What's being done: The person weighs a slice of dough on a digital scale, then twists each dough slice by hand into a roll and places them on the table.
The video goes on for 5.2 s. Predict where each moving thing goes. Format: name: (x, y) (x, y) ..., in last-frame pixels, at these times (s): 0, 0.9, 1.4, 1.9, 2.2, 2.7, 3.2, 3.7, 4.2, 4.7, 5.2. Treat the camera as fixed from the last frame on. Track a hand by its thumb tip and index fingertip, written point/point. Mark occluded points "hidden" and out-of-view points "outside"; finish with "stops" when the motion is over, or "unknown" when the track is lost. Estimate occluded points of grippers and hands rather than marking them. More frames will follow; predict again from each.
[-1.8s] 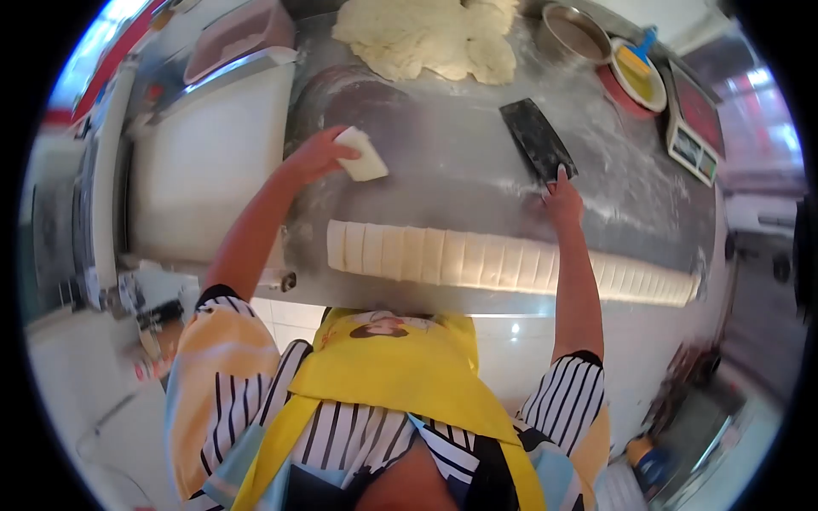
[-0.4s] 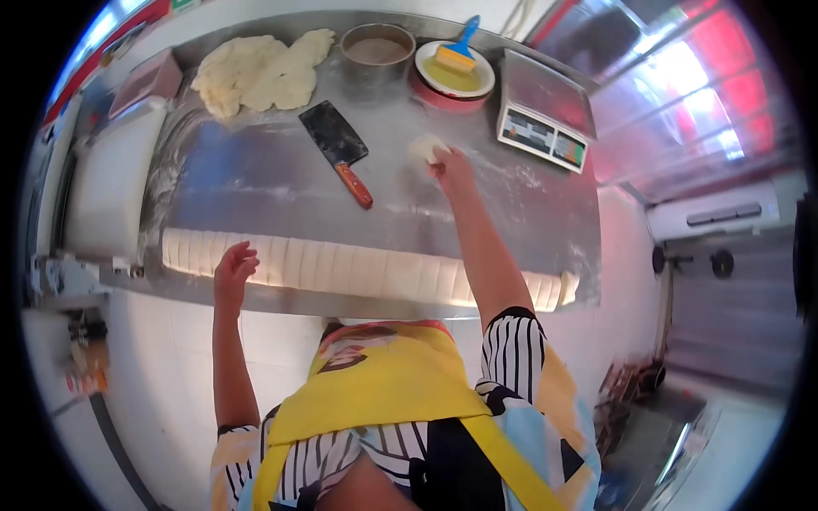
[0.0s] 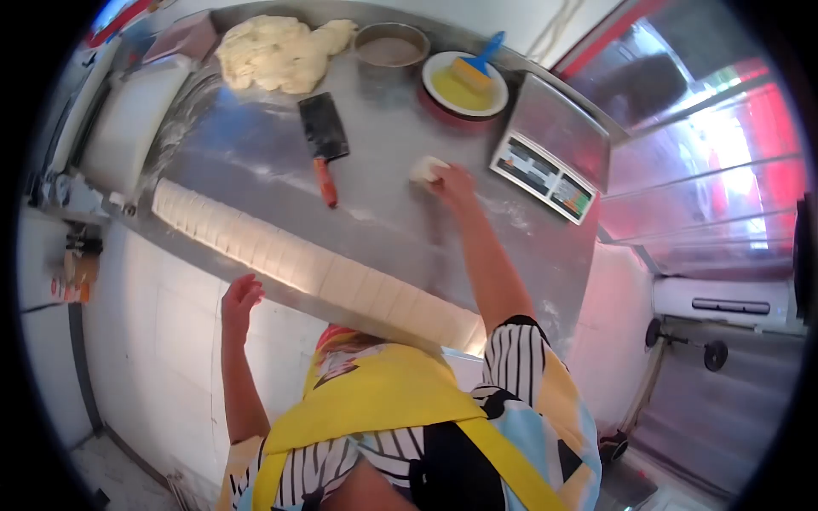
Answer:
cleaver with wooden handle: (323, 138) (327, 133) (374, 100) stops
dough slice: (428, 170) (569, 133) (569, 133) (565, 135) (569, 136) (569, 136) (560, 132) (473, 245) (520, 293) (537, 291) (513, 297)
left hand: (254, 291)/(253, 280) (348, 197)/(325, 190) (415, 149)/(396, 134) (380, 201)/(378, 184) (376, 198)/(375, 179) (362, 204)/(360, 186) (389, 208)/(390, 195) (450, 208)/(476, 227) (516, 319)/(521, 304) (528, 312)/(546, 285) (518, 288)/(517, 282)
right hand: (428, 167)/(430, 164) (568, 267)/(565, 263) (584, 180)/(590, 176) (566, 133)/(578, 136) (580, 131)/(593, 131) (576, 134)/(588, 135) (557, 136)/(564, 129) (489, 261)/(488, 244) (531, 301)/(534, 281) (532, 300)/(528, 281) (522, 305)/(518, 291)

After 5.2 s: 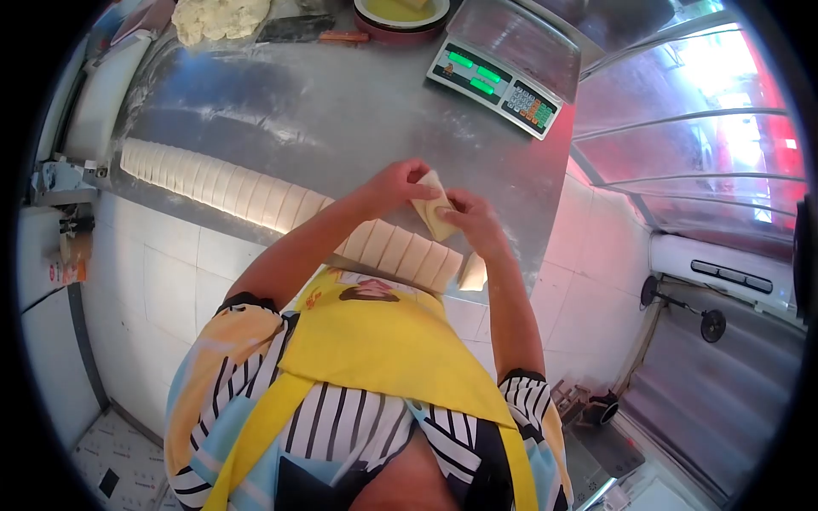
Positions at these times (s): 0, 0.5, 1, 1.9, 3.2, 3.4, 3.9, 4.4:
dough slice: (433, 206) (430, 192) (426, 199) (434, 196) (427, 200) (424, 193) (418, 183) (415, 186)
left hand: (433, 191)/(436, 186) (425, 187)/(424, 184) (419, 190)/(420, 186) (414, 178)/(418, 174) (425, 205)/(428, 195) (418, 186)/(420, 168) (413, 179)/(414, 173) (408, 182)/(404, 171)
right hand: (439, 213)/(438, 197) (435, 201)/(439, 188) (439, 202)/(438, 193) (450, 190)/(450, 186) (433, 176)/(428, 179) (428, 171)/(423, 179) (432, 180)/(424, 184) (420, 188)/(425, 187)

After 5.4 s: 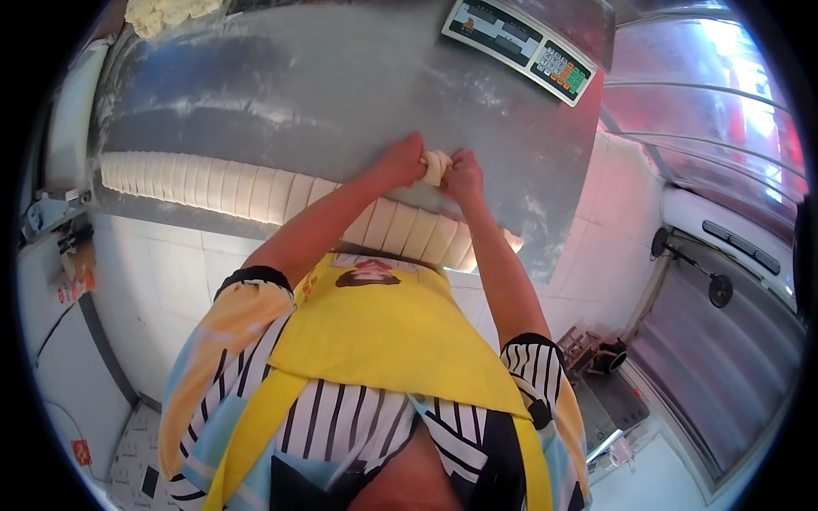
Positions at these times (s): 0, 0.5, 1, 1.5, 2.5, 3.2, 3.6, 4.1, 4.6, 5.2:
dough slice: (436, 167) (436, 166) (558, 156) stops
dough slice: (513, 241) (513, 241) (513, 241) (504, 261) (557, 11) (541, 3) (469, 148) (489, 190) (474, 174) (455, 170)
left hand: (426, 164)/(419, 155) (429, 158)/(419, 151) (522, 169)/(519, 146) (477, 212)/(475, 199) (348, 191)/(345, 180) (387, 169)/(392, 163) (460, 149)/(461, 124) (483, 197)/(479, 155) (472, 174)/(463, 148) (443, 168)/(426, 156)
right hand: (447, 168)/(454, 164) (449, 166)/(455, 160) (563, 159)/(564, 157) (503, 263)/(507, 240) (590, 17)/(592, 21) (546, 16)/(559, 6) (497, 158)/(502, 118) (503, 202)/(510, 173) (492, 181)/(493, 162) (465, 189)/(467, 171)

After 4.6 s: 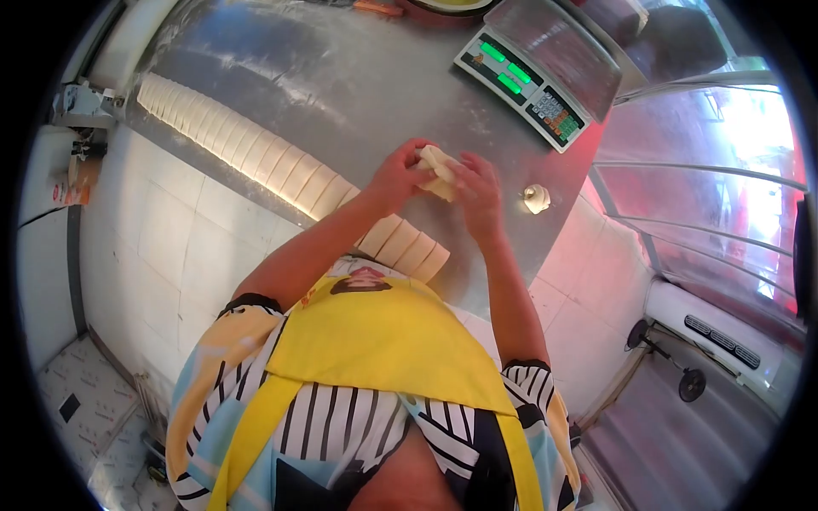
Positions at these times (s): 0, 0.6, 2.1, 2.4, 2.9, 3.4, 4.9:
dough slice: (437, 171) (428, 177) (436, 175) (435, 177) (456, 193) (464, 213) (474, 225)
left hand: (435, 171)/(435, 149) (418, 173)/(406, 160) (425, 170)/(423, 154) (430, 178)/(434, 161) (451, 177)/(451, 175) (453, 192)/(455, 197) (470, 206)/(471, 215)
right hand: (454, 182)/(457, 162) (433, 198)/(439, 180) (442, 182)/(451, 172) (442, 193)/(450, 179) (472, 204)/(470, 202) (464, 246)/(480, 214) (473, 237)/(481, 219)

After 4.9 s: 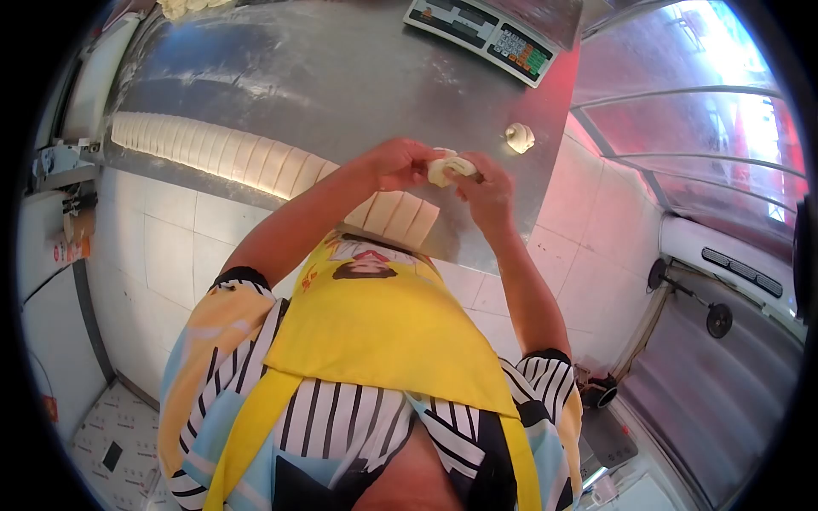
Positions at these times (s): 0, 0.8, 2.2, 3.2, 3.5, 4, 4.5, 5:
left hand: (441, 150)/(445, 159) (451, 182)/(455, 173) (439, 151)/(432, 144) (434, 158)/(430, 153) (432, 153)/(430, 146) (432, 154)/(431, 149) (434, 148)/(430, 143) (432, 152)/(425, 143)
right hand: (450, 179)/(455, 160) (458, 159)/(463, 155) (451, 157)/(451, 158) (446, 168)/(444, 156) stops

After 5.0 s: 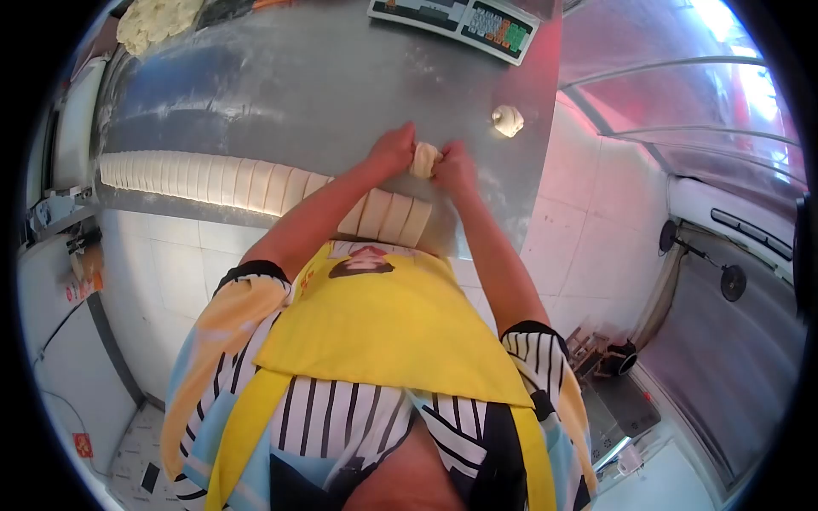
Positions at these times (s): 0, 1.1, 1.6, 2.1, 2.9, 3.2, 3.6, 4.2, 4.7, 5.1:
dough slice: (426, 160) (477, 105) (475, 95) stops
dough slice: (415, 222) (415, 222) (415, 222) (417, 221) (431, 179) (427, 173) (442, 174) (437, 157) stops
left hand: (418, 148)/(410, 140) (467, 116)/(485, 88) (414, 145)/(416, 109) (403, 183)/(427, 198) (424, 173)/(429, 176) (417, 165)/(418, 155) (435, 192)/(441, 181) (431, 158)/(432, 152) (421, 155)/(424, 144) (420, 155)/(417, 147)
right hand: (440, 158)/(445, 155) (499, 134)/(514, 99) (421, 219)/(431, 191) (429, 225)/(435, 194) (448, 192)/(448, 173) (435, 200)/(434, 175) (444, 153)/(449, 153) (451, 148)/(438, 156) (442, 166)/(441, 163) (439, 164)/(444, 157)

